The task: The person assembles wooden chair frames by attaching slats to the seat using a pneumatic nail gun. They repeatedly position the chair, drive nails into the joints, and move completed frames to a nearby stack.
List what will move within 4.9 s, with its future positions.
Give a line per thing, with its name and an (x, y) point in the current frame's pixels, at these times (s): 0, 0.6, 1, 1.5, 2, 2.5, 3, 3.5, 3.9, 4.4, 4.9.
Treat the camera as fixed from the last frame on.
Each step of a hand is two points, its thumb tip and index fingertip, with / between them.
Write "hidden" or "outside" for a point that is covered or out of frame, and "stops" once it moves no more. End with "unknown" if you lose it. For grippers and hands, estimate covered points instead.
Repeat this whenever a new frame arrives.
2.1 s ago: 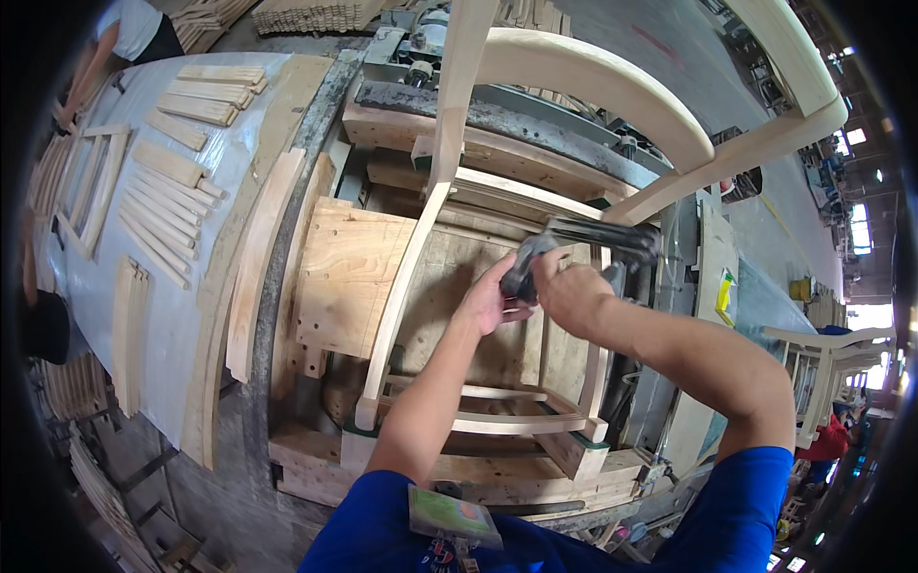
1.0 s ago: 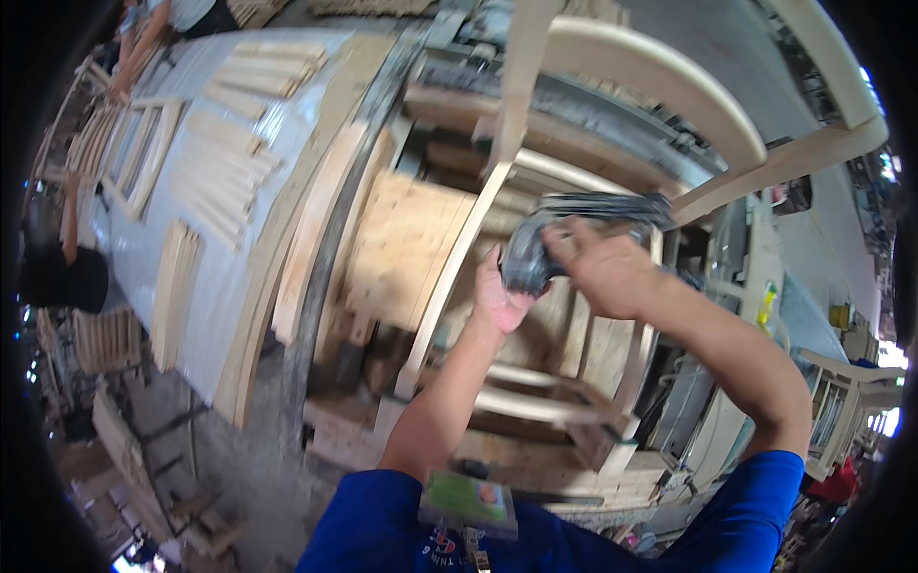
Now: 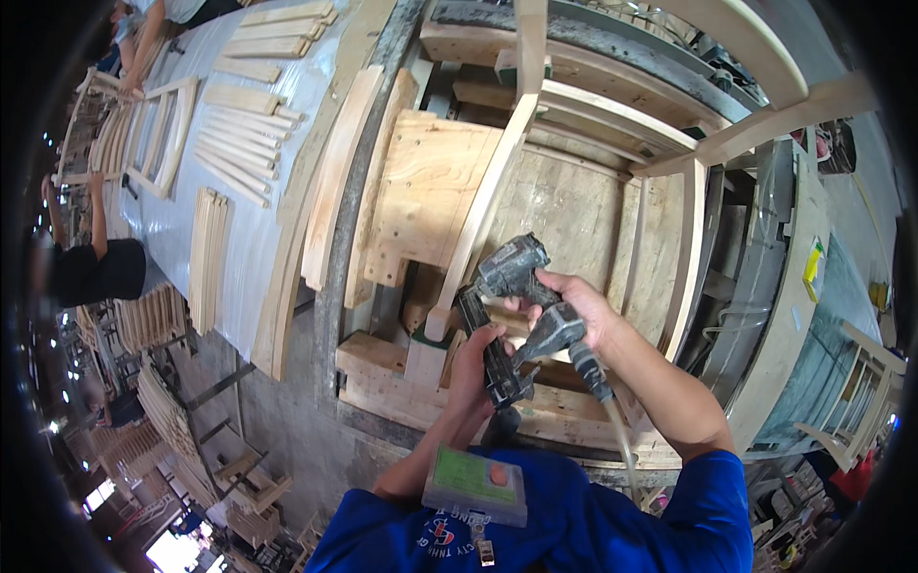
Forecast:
pneumatic nail gun: (519, 312) (552, 210) (526, 191) (560, 215) (598, 210) (551, 230) (502, 281) (527, 267) (602, 257) (601, 266) (634, 287)
left hand: (495, 326)/(501, 336) (511, 152)/(491, 123) (504, 155)/(488, 126) (498, 161)/(479, 131) (501, 158)/(486, 128) (506, 153)/(489, 126) (512, 153)/(494, 128) (514, 155)/(497, 127) (512, 149)/(498, 122) (510, 152)/(498, 123) (524, 158)/(510, 130)
right hand: (540, 272)/(516, 286) (551, 189)/(544, 208) (527, 169)/(520, 184) (570, 194)/(552, 205) (613, 192)/(595, 199) (562, 207)/(572, 226) (496, 255)/(511, 254) (516, 244)/(521, 240) (580, 273)/(580, 270) (587, 291)/(584, 287) (609, 276)/(608, 274)

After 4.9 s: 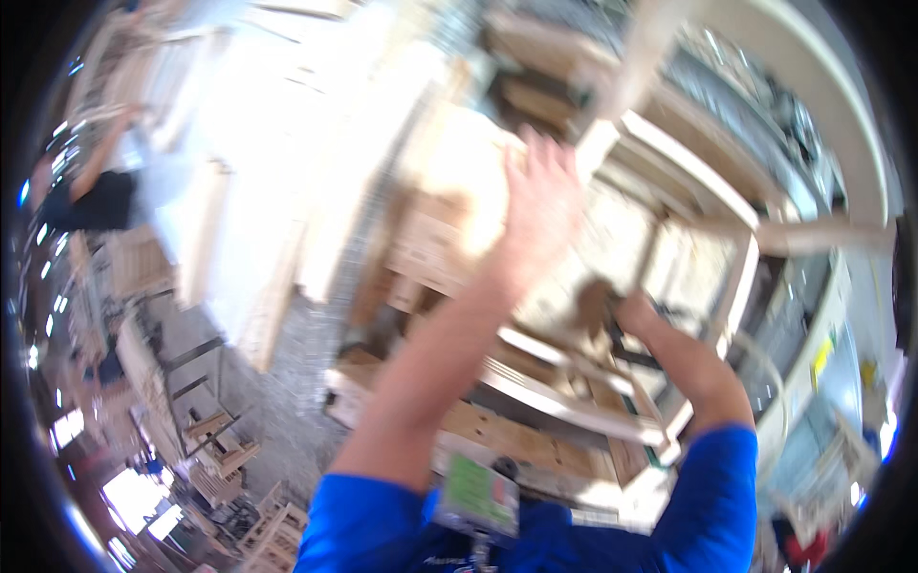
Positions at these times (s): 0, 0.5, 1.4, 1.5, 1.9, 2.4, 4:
pneumatic nail gun: (638, 332) (743, 464) (734, 475) stops
wooden chair frame: (667, 193) (667, 193) (667, 193) (667, 193) (683, 174) (872, 288) outside
left hand: (569, 189)/(560, 154) (520, 198)/(515, 147) (509, 226)/(518, 166) (494, 222)/(500, 163) (520, 214)/(522, 175) (684, 319)/(680, 237) outside
right hand: (617, 318)/(616, 315) (754, 491)/(778, 475) (733, 484)/(741, 483) (735, 449)/(752, 445) (686, 337)/(687, 331) (784, 472)/(784, 439) outside

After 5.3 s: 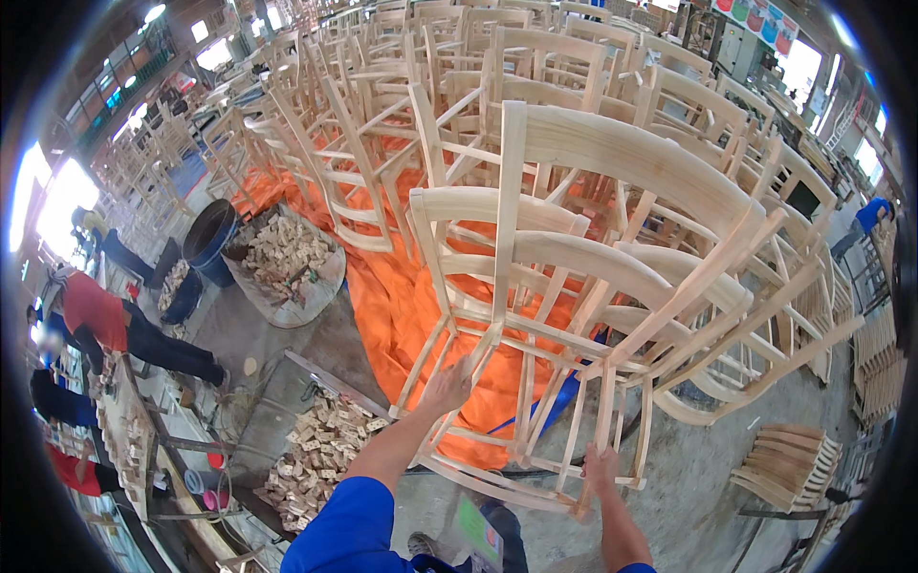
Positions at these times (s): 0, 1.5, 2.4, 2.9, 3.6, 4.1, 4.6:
left hand: (472, 375)/(469, 349) outside unknown

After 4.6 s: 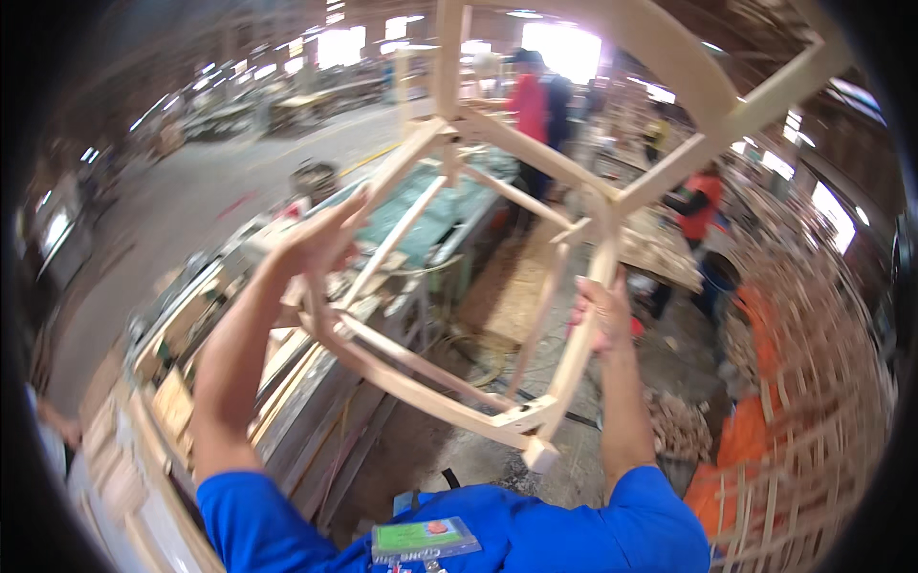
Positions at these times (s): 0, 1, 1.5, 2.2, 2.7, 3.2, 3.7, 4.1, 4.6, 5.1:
wooden chair frame with corner braces: (516, 193) (174, 197) (149, 251) (164, 272) (165, 275) (188, 312) (200, 333) stops
left hand: (367, 191)/(366, 226) (120, 290)/(143, 304) (126, 342)/(146, 356) (145, 340)/(157, 354) (156, 348)/(159, 358) (184, 382)/(186, 386) (192, 394)/(194, 401) (189, 399)/(168, 387) stops
right hand: (581, 280)/(603, 259) (240, 140)/(239, 154) (193, 212)/(193, 218) (207, 242)/(209, 241) (205, 248)/(207, 245) (222, 291)/(222, 287) (234, 313)/(235, 309) (251, 327)/(254, 321) (255, 329)/(259, 325) (255, 327)/(262, 325)

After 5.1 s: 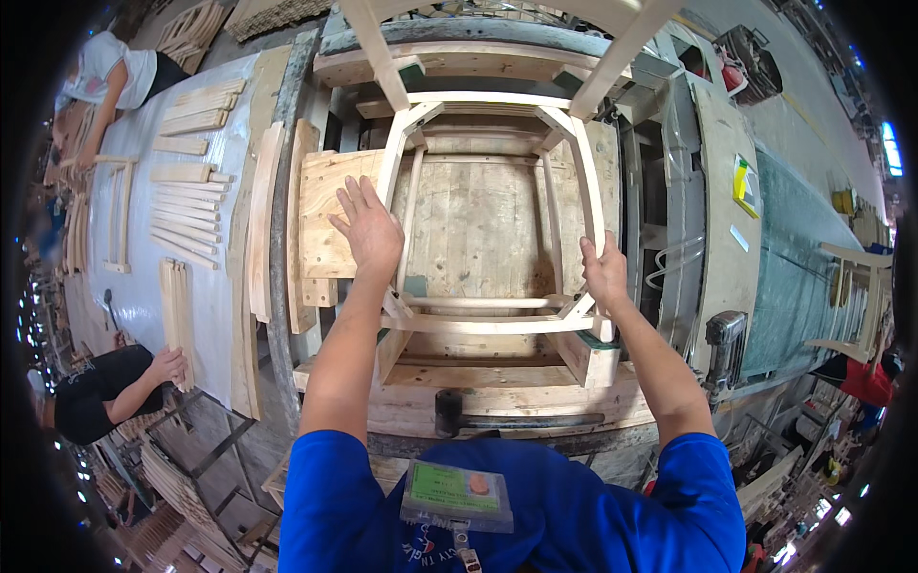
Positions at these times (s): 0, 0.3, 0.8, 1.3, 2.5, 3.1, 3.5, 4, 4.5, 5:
left hand: (385, 217)/(359, 177) (383, 218)/(354, 183) (378, 221)/(349, 184) (375, 224)/(347, 188) (379, 219)/(351, 183) (380, 221)/(351, 184) (379, 221)/(351, 184) (379, 221)/(351, 183) (378, 222)/(350, 187) (474, 257)/(449, 226)
right hand: (583, 241)/(593, 240) (585, 240)/(593, 242) (577, 245)/(584, 239) (700, 331)/(709, 320) (579, 220)/(585, 208) (581, 222)/(586, 209) (580, 222)/(585, 210) (580, 221)/(584, 209) (629, 275)/(643, 246) (708, 351)/(734, 334)

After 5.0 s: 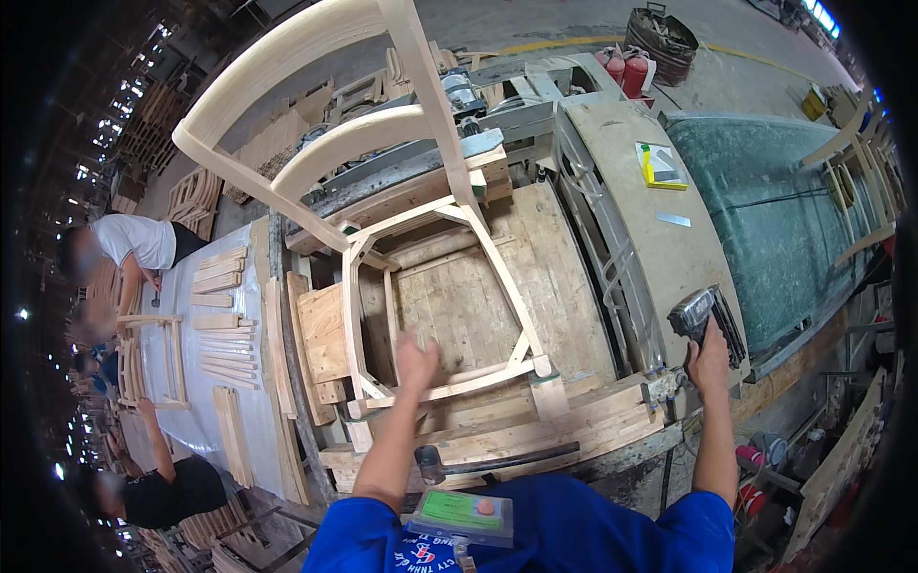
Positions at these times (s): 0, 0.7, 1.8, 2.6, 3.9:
pneumatic nail gun: (709, 328) (582, 238) (515, 231) (515, 231) (527, 235)
left hand: (432, 340)/(408, 322) (526, 254)/(554, 265) (475, 233)/(493, 237) (475, 233)/(493, 238) (489, 264)/(506, 269)
right hand: (694, 342)/(714, 312) (617, 202)/(584, 212) (537, 206)/(508, 214) (538, 206)/(504, 218) (553, 208)/(524, 217)

